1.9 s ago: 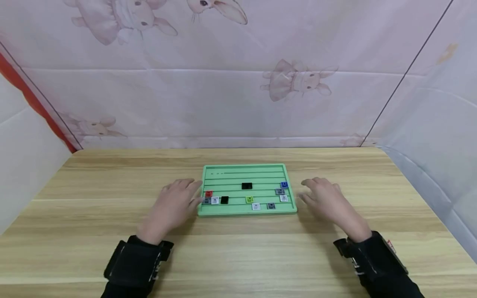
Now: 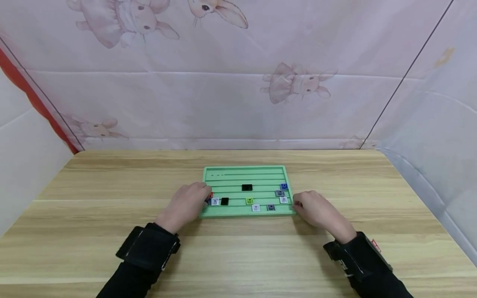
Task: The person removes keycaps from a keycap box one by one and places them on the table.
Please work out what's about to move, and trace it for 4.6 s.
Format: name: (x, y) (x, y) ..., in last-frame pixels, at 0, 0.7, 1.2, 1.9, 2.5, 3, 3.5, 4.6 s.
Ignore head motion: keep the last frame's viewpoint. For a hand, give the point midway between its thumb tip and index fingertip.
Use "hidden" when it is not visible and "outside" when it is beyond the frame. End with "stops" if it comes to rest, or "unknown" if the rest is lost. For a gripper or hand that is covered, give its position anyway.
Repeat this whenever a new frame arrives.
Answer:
gray keycap: (208, 202) (204, 199) (200, 209) (200, 214) (201, 218) (206, 224) (205, 226) (208, 222)
left hand: (203, 200) (203, 198) (199, 209) (203, 217) (203, 223) (202, 228) (205, 225) (209, 207)

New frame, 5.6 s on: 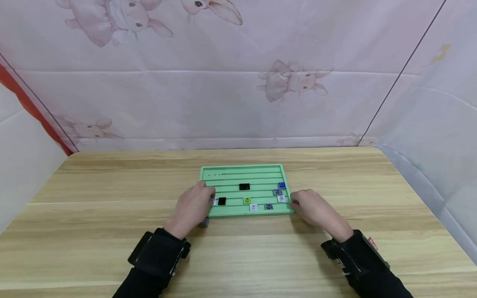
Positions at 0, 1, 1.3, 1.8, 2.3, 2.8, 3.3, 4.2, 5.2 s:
white keycap: (215, 202) (214, 202) (212, 204) (208, 209) (210, 215) (212, 220) (217, 223) (212, 221) (213, 221)
left hand: (209, 200) (208, 201) (207, 203) (207, 209) (207, 214) (212, 222) (217, 225) (212, 223) (209, 222)

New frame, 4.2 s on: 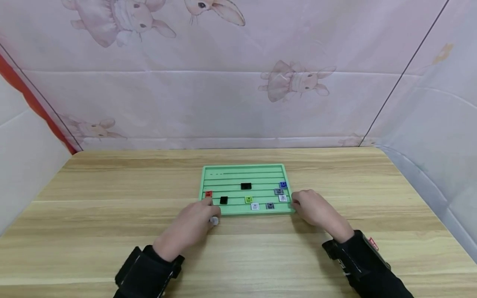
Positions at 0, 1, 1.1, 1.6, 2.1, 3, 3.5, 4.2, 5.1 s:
left hand: (214, 222) (211, 221) (210, 220) (204, 223) (204, 225) (210, 224) (207, 224) (210, 221) (203, 209)

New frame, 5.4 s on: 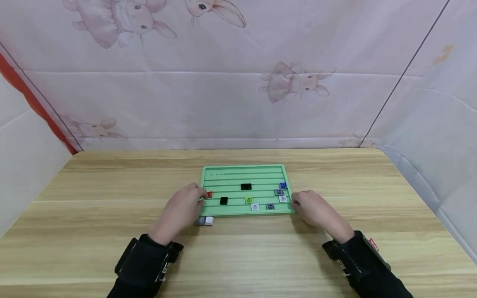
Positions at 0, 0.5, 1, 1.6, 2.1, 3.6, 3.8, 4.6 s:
left hand: (203, 201) (206, 195) (207, 196) (205, 195) (204, 207) (205, 219) (207, 221) (219, 220)

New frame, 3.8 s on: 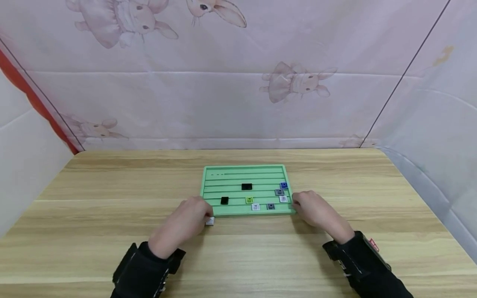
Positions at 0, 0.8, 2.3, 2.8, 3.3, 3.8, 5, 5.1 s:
left hand: (207, 220) (219, 220) (214, 217) (206, 210) (209, 210) (217, 218) (213, 209) (215, 204)

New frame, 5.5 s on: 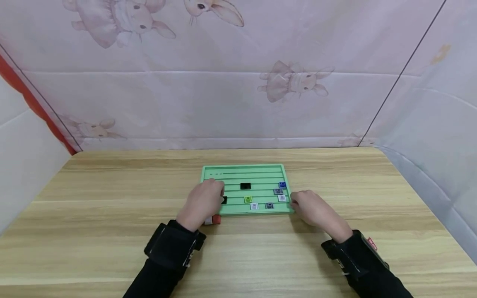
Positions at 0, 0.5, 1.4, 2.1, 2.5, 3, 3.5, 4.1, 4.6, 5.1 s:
black keycap: (224, 200) (227, 200) hidden hidden (223, 216) (223, 215) (224, 213) (225, 212) hidden hidden
left hand: (218, 199) (222, 200) (221, 208) (218, 216) (215, 216) (215, 216) (217, 216) (222, 217) (229, 219) (228, 220)

